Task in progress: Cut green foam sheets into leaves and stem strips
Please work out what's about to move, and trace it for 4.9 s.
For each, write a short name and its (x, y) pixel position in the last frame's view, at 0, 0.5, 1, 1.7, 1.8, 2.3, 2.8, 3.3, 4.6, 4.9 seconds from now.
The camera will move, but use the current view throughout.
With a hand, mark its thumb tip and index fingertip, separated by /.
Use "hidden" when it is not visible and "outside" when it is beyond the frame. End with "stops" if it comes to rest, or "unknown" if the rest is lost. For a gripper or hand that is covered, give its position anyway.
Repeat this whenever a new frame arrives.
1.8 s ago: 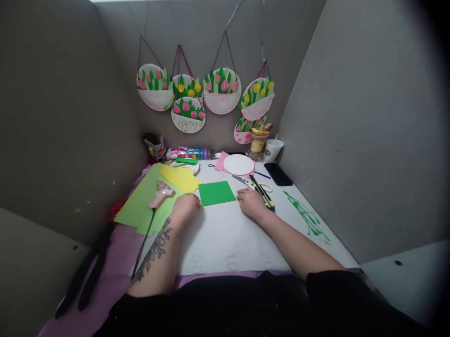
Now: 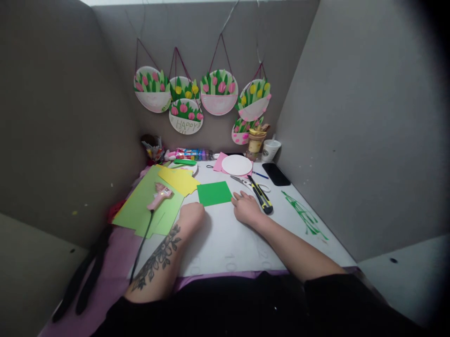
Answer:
right hand: (237, 208)/(231, 199) (214, 216)/(211, 204) (229, 210)/(225, 203) (217, 218)/(213, 204) (224, 214)/(223, 200) (231, 208)/(222, 205) (225, 198)/(222, 198) (224, 201)/(224, 203) (229, 196)/(230, 197) (231, 196)/(232, 196)

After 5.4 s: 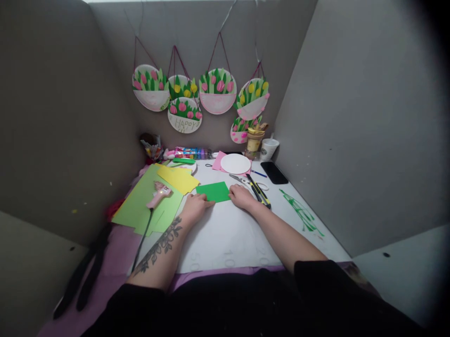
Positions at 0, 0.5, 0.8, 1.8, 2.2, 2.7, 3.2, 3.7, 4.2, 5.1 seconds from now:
left hand: (210, 206)/(214, 205) (210, 205)/(212, 205) (203, 205)/(203, 207) (214, 218)/(213, 210) (211, 213)/(213, 208) (221, 214)/(221, 211) (211, 212)/(209, 210) (206, 211)/(207, 208) (204, 208)/(202, 212) (204, 205)/(207, 204)
right hand: (230, 194)/(230, 194) (222, 208)/(217, 204) (232, 202)/(231, 203) (232, 201)/(231, 203) (216, 215)/(209, 204) (229, 209)/(227, 199) (230, 208)/(227, 200) (212, 212)/(206, 203) (230, 204)/(228, 200) (222, 202)/(221, 202)

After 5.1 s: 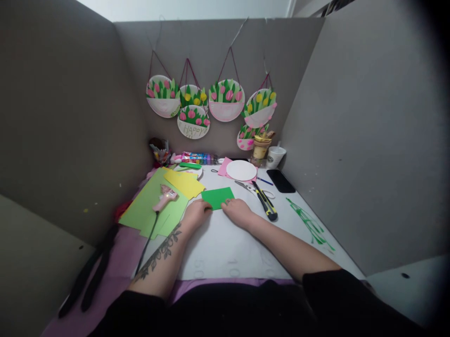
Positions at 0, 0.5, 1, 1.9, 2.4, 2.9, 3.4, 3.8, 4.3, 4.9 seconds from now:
left hand: (209, 210)/(212, 210) (214, 205)/(215, 207) (210, 199)/(209, 202) (216, 203)/(216, 206) (215, 202)/(214, 206) (205, 195)/(205, 198) (216, 204)/(214, 206) (218, 207)/(217, 209) (211, 200)/(211, 203) (205, 195)/(204, 198)
right hand: (227, 208)/(226, 208) (219, 206)/(219, 207) (232, 196)/(230, 198) (222, 204)/(219, 205) (222, 203)/(219, 205) (240, 192)/(238, 195) (222, 204)/(217, 202) (221, 206)/(218, 206) (229, 198)/(227, 201) (239, 192)/(236, 195)

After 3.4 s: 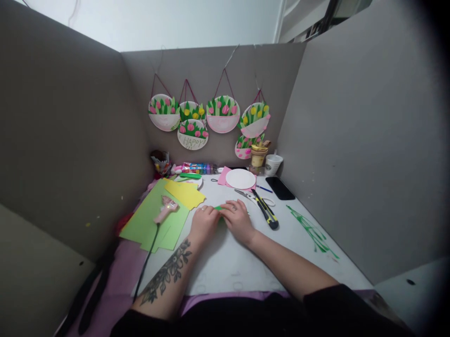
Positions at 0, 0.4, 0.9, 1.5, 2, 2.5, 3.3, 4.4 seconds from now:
green foam sheet: (219, 209) (222, 208) (221, 211) (221, 206) (219, 208) (221, 211) (214, 192) (219, 207)
left hand: (217, 214)/(216, 217) (220, 217)/(218, 219) (213, 210)/(212, 213) (206, 205)/(206, 209) (215, 211)/(214, 214) (216, 212)/(215, 215) (205, 205)/(205, 207) (203, 204)/(204, 208)
right hand: (224, 214)/(218, 212) (222, 216)/(220, 216) (231, 208)/(228, 210) (240, 202)/(237, 205) (227, 211)/(222, 209) (226, 212)/(226, 215) (239, 203)/(236, 198) (235, 204)/(233, 207)

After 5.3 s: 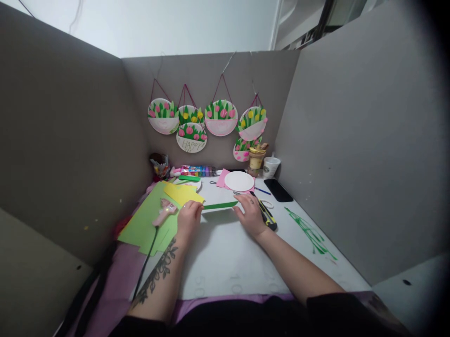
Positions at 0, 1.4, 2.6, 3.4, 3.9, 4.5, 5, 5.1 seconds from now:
left hand: (201, 206)/(202, 209) (207, 209)/(207, 207) (203, 207)/(203, 210) (216, 214)/(214, 217) (209, 210)/(210, 212) (209, 211)/(211, 211) (212, 221)/(214, 221) (212, 223)/(215, 222)
right hand: (237, 205)/(234, 200) (234, 209)/(231, 213) (241, 203)/(239, 206) (226, 213)/(225, 216) (241, 204)/(239, 207) (240, 198)/(236, 200) (233, 214)/(232, 213) (239, 210)/(239, 208)

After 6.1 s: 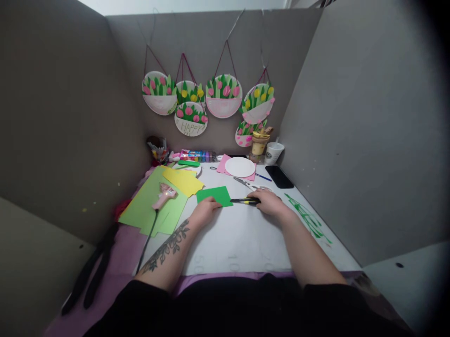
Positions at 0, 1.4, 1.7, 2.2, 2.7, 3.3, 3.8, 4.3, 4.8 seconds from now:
black and yellow utility knife: (249, 200) (251, 202) (251, 205) (250, 206) (248, 206) (248, 208) (246, 210) (248, 202) (248, 206)
left hand: (217, 207)/(224, 208) (225, 208)/(226, 206) (225, 208)/(226, 207) (224, 209)/(227, 207) (226, 208)/(227, 207) (226, 206)/(222, 207) (222, 207)/(222, 209) stops
right hand: (260, 204)/(247, 198) (262, 206)/(249, 199) (263, 209)/(249, 201) (261, 211)/(248, 204) (260, 212)/(246, 204) (259, 213)/(245, 205) (259, 215)/(245, 206) (258, 204)/(247, 198) (257, 210)/(244, 202)

